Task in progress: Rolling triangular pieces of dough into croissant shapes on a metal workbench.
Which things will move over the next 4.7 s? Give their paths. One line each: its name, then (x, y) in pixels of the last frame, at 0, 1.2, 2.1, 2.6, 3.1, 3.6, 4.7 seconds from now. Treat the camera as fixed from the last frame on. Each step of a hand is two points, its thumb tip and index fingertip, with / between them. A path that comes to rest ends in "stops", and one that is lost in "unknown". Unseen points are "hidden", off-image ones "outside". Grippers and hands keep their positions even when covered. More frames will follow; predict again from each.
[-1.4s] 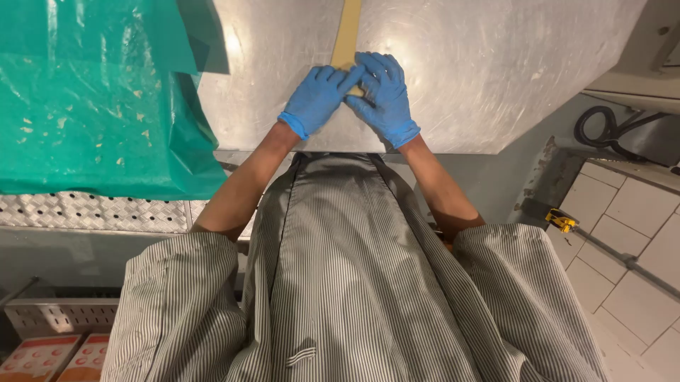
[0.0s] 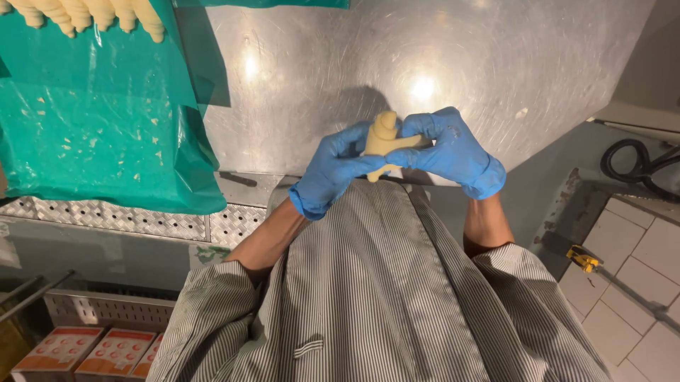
croissant dough piece: (382, 143) (378, 131) (374, 137) (379, 135) (377, 135) (375, 134) (343, 129)
left hand: (377, 161)/(384, 130) (373, 152)/(377, 117) (366, 152)/(375, 123) (365, 148)/(376, 121) (376, 151)/(382, 123) (371, 147)/(380, 119) (349, 149)/(355, 109)
right hand: (393, 161)/(396, 144) (391, 153)/(401, 142) (391, 149)/(398, 141) (395, 143)/(401, 133) (390, 145)/(397, 136) (394, 141)/(402, 137) (375, 134)/(380, 132)

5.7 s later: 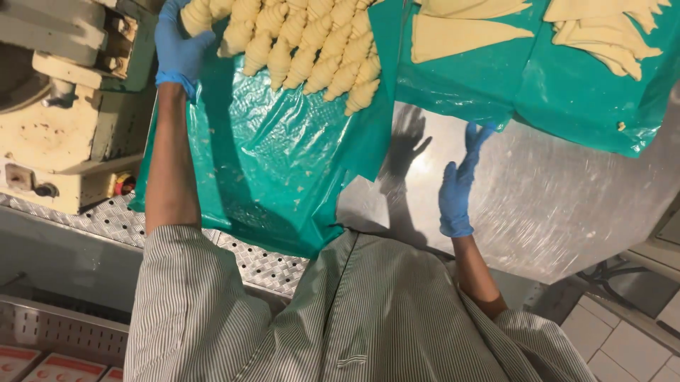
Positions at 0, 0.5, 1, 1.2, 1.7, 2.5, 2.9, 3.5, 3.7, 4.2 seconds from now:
croissant dough piece: (197, 16) (216, 18) outside stops
croissant dough piece: hidden hidden outside outside outside outside outside (443, 204) (425, 221) (412, 191)
left hand: (212, 35)/(197, 3) (231, 40)/outside (200, 27)/(166, 1) (243, 66)/(231, 43) (277, 88)/(275, 81) (293, 77)/(296, 77) (391, 39)/outside (443, 212)/(452, 205) (427, 233)/(434, 217) (400, 224)/(403, 219)
right hand: (448, 159)/(487, 129) (500, 137)/(505, 147) outside outside outside outside outside (506, 142)/(531, 118) (458, 218)/(434, 229) (427, 174)/(423, 159)

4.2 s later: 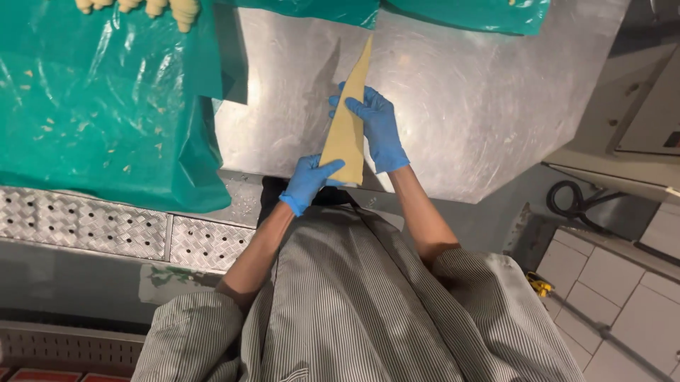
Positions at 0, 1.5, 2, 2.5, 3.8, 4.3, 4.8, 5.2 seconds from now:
croissant dough piece: (347, 127) (352, 104) (355, 109) (351, 109) (349, 115) (349, 109) stops
left hand: (340, 163)/(345, 159) (356, 188)/(354, 153) (359, 186)/(359, 153) (353, 185)/(351, 144) (337, 187)/(342, 147) (341, 183)/(342, 144) (347, 171)/(346, 138) (341, 153)/(345, 141)
right hand: (348, 100)/(343, 86) outside unknown

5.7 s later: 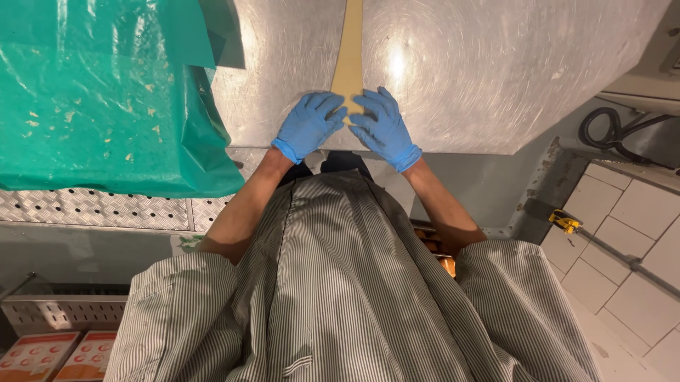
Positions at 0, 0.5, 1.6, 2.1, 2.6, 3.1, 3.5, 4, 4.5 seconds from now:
croissant dough piece: (348, 80) (345, 83) (348, 79) (349, 58) (340, 109) (353, 167) (360, 172) (361, 160) (369, 161)
left hand: (337, 125)/(344, 108) (337, 121)/(341, 103) (340, 109)/(345, 83) (348, 77)/(346, 44) (323, 124)/(329, 80) (346, 186)/(354, 144) (350, 192)/(357, 147) (347, 181)/(355, 142) (352, 181)/(361, 141)
right hand: (350, 129)/(352, 115) (347, 123)/(347, 105) (345, 111)/(348, 87) (342, 84)/(358, 21) (348, 116)/(346, 98) (369, 177)/(377, 156) (386, 180)/(407, 161) (380, 183)/(407, 160) (392, 171)/(416, 149)

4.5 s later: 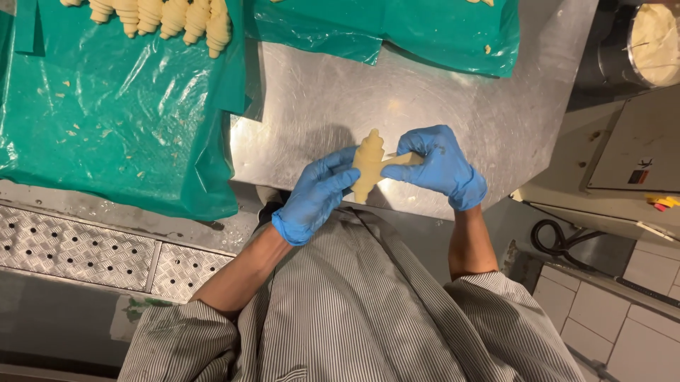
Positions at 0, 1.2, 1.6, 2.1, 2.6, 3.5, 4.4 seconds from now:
croissant dough piece: (368, 164) (365, 165) (359, 166) (359, 165) (361, 157) (353, 155) (17, 34)
left hand: (354, 176)/(362, 152) (353, 173)/(364, 148) (353, 173)/(364, 148) (349, 168)/(364, 148) (350, 167)/(363, 143) (348, 165)/(358, 141) (44, 51)/outside
right hand: (385, 173)/(403, 160) (380, 181)/(404, 167) (379, 175)/(403, 164) (383, 169)/(405, 164) (380, 164)/(397, 163) (367, 155)/(377, 151) (357, 118)/(385, 87)

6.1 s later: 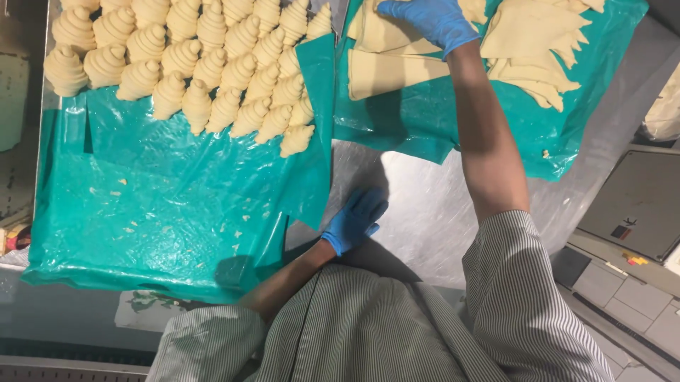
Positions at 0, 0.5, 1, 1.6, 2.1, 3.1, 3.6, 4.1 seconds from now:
flat dough triangle: (385, 30) (389, 18) (394, 5) (486, 131) (402, 235) (390, 249) (313, 230) (291, 240)
flat dough triangle: (385, 28) (389, 16) (394, 2) (491, 134) (405, 236) (398, 249) (578, 180) hidden
left hand: (376, 226)/(383, 204) (380, 227)/(387, 201) (381, 227)/(386, 202) (393, 221)/(392, 211) (406, 252)/(397, 257) (383, 263)/(380, 261) (263, 256)/(274, 234) (270, 263)/(273, 240)

